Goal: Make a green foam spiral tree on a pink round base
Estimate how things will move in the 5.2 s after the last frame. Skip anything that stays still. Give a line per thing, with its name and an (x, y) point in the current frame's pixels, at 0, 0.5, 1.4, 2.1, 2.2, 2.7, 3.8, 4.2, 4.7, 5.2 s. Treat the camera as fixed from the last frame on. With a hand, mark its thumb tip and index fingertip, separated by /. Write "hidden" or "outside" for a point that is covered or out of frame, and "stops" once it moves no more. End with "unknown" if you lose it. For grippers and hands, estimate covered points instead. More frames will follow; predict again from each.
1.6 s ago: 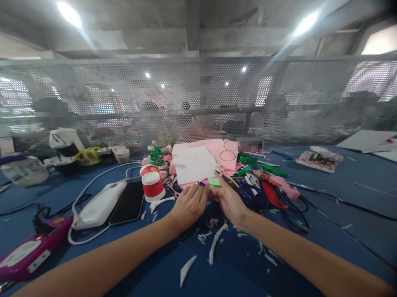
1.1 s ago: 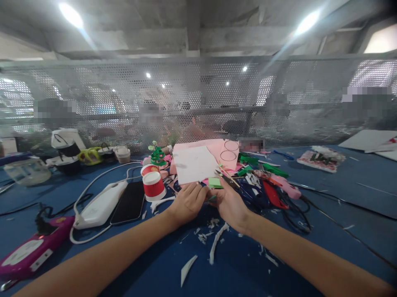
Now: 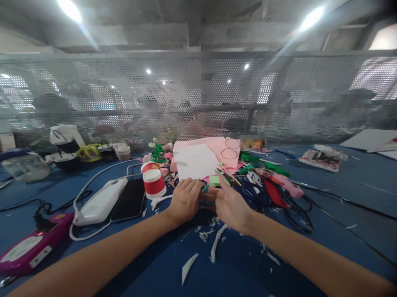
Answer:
left hand: (200, 190)/(204, 190) (198, 190)/(204, 191) (202, 187)/(209, 186) (212, 199)/(216, 190) (209, 199)/(217, 191) (215, 208)/(217, 184) (207, 198)/(217, 193) (206, 192)/(211, 198) (205, 181)/(205, 187) (203, 178)/(204, 183)
right hand: (219, 172)/(202, 193) (216, 174)/(200, 191) (200, 203)/(199, 199) (204, 204)/(201, 206) (204, 205)/(202, 208) (208, 192)/(207, 197) (211, 188)/(205, 192) (227, 178)/(204, 191) (221, 179)/(192, 185) (206, 193)/(188, 184)

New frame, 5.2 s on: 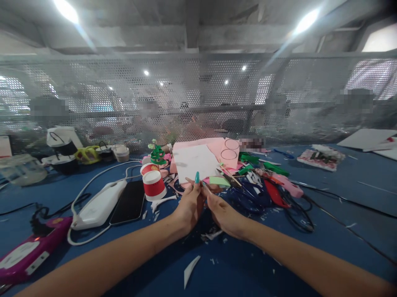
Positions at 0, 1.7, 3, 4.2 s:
left hand: (204, 179)/(205, 184) (201, 183)/(209, 191) (204, 184)/(208, 187) (206, 181)/(213, 184)
right hand: (207, 194)/(189, 186) (195, 213)/(197, 192) (197, 212)/(200, 192) (198, 210)/(200, 190)

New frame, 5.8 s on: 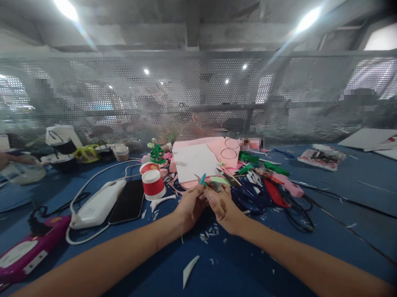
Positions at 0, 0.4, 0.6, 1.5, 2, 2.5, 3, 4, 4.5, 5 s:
right hand: (209, 200)/(192, 189) (207, 203)/(193, 194) (207, 201)/(191, 192) (202, 204)/(199, 194) (203, 204)/(207, 201) (207, 197)/(206, 201) (207, 194)/(205, 202) (207, 194)/(205, 198) (207, 196)/(205, 195) (208, 192)/(204, 197)

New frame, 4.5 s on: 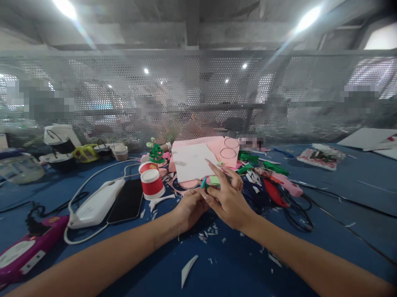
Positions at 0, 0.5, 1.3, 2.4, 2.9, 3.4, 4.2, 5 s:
small green foam strip: (207, 186) (209, 186) (208, 186) (210, 183) (222, 219) (218, 211) (210, 199) (206, 192)
left hand: (212, 192)/(207, 195) (211, 189)/(210, 191) (210, 188)/(205, 177) (208, 188)/(208, 174) (217, 213)/(220, 185) (218, 215)/(234, 201) (202, 196)/(212, 186) (201, 191)/(210, 187)
right hand: (205, 196)/(204, 195) (207, 192)/(203, 197) (211, 186)/(206, 179) (211, 180)/(208, 188) (209, 189)/(209, 194) unknown

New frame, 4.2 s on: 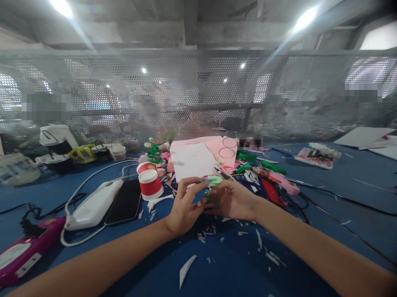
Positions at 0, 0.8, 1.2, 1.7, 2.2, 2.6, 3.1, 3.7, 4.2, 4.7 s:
small green foam strip: (208, 199) (204, 192) (204, 190) hidden hidden hidden hidden hidden hidden hidden
left hand: (200, 196)/(209, 185) (199, 192)/(208, 186) (200, 191)/(205, 187) (202, 192)/(206, 187) (203, 194)/(206, 195) (202, 196)/(204, 195) (201, 194)/(202, 200) (210, 207)/(205, 212) unknown
right hand: (213, 189)/(211, 194) (216, 174)/(209, 187) (212, 177)/(201, 186) (201, 209)/(196, 198) (200, 210)/(196, 201) (202, 201)/(196, 206) (199, 213)/(197, 205) (202, 222)/(209, 223) (202, 228)/(211, 228) (203, 217)/(203, 226)

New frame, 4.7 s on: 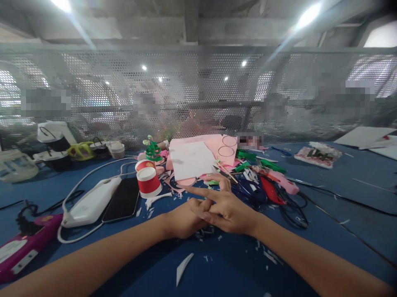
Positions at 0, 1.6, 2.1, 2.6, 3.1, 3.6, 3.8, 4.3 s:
right hand: (200, 216)/(201, 224) (199, 228)/(202, 223) (200, 211)/(206, 217) unknown

